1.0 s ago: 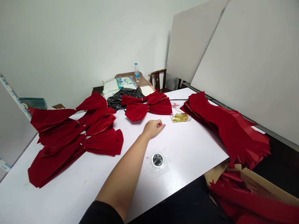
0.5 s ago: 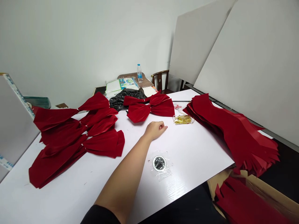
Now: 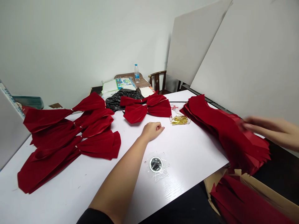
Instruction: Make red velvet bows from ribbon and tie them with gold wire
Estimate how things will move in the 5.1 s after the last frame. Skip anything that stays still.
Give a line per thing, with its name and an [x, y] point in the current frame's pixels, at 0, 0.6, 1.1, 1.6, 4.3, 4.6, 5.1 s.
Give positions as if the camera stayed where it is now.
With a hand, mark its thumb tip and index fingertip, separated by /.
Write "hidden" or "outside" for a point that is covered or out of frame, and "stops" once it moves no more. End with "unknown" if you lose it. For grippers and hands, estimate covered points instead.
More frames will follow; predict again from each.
red velvet ribbon strip with notched ends: [224, 123] [219, 125] hidden hidden [119, 139] stops
left hand: [163, 128]/[159, 132] [163, 128]/[159, 131] [164, 128]/[160, 131] [160, 88]/[171, 96] [77, 136]/[72, 138] [67, 142]/[60, 143] [69, 142]/[61, 143]
right hand: [229, 117]/[225, 118] [194, 98]/[192, 99] unknown

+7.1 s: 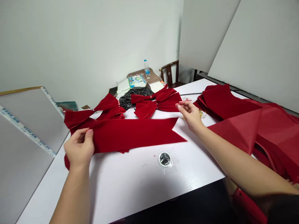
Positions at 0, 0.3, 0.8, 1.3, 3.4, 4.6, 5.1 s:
red velvet ribbon strip with notched ends: [131, 133] [139, 132] [146, 130] [149, 152] [150, 148] [153, 137] [154, 137]
left hand: [94, 131]/[93, 130] [129, 118]/[131, 120] [136, 125]/[134, 127] [119, 187]/[83, 190] unknown
right hand: [176, 106]/[179, 104] [148, 125]/[146, 112] [161, 113]/[161, 118] [183, 113]/[175, 126] [187, 120]/[195, 120] [166, 146]/[164, 141] [166, 144]/[167, 142]

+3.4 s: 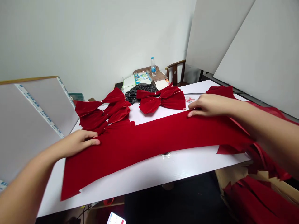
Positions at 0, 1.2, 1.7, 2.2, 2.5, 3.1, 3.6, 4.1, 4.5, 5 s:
red velvet ribbon strip with notched ends: [152, 138] [155, 129] [156, 130] [157, 130] [156, 130] [156, 131] [157, 132] stops
right hand: [187, 115]/[195, 116] [166, 139]/[164, 134] [166, 137]/[167, 135] [166, 136]/[169, 136] [166, 135]/[169, 135] [167, 135]/[169, 135] [167, 136]/[169, 137] [168, 136]/[170, 138] [168, 136]/[172, 138] [168, 135]/[169, 136]

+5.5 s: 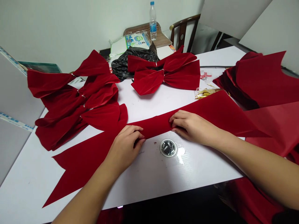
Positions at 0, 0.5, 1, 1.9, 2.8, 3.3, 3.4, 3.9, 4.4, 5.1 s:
red velvet ribbon strip with notched ends: [157, 126] [157, 126] [158, 128] [158, 128] [158, 130] [159, 130] [159, 131] [161, 129] [166, 127] [163, 128]
left hand: [142, 137]/[143, 141] [143, 137]/[144, 141] [144, 138]/[145, 141] [143, 137]/[145, 137] [143, 137]/[144, 139] [142, 138]/[140, 143] [142, 139]/[139, 143] [152, 137]/[153, 131] [160, 130]/[158, 133] [161, 130]/[159, 132]
right hand: [173, 128]/[174, 130] [173, 128]/[175, 131] [174, 127]/[179, 131] [174, 126]/[174, 127] [173, 127]/[177, 130] [174, 126]/[182, 128] [174, 126]/[179, 127] [173, 126]/[172, 127] [173, 127]/[168, 125] [166, 128]/[166, 129]

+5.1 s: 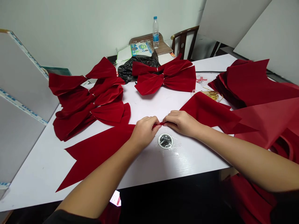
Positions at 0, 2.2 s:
red velvet ribbon strip with notched ends: [161, 124] [224, 152]
left hand: [159, 125]/[158, 127] [162, 75]/[160, 70]
right hand: [164, 124]/[164, 124] [184, 95]/[182, 97]

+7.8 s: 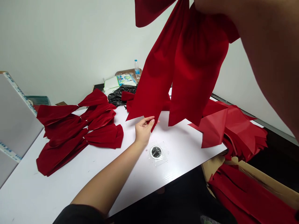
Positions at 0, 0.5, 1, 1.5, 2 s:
red velvet ribbon strip with notched ends: [178, 68] [168, 75] [169, 80] [174, 86] [178, 89]
red velvet bow loops: hidden hidden [179, 18] [196, 35] [200, 42]
left hand: [156, 119]/[153, 117] [148, 120]/[153, 118] [157, 121]/[153, 123] [160, 123]/[155, 125] [160, 125]/[154, 126]

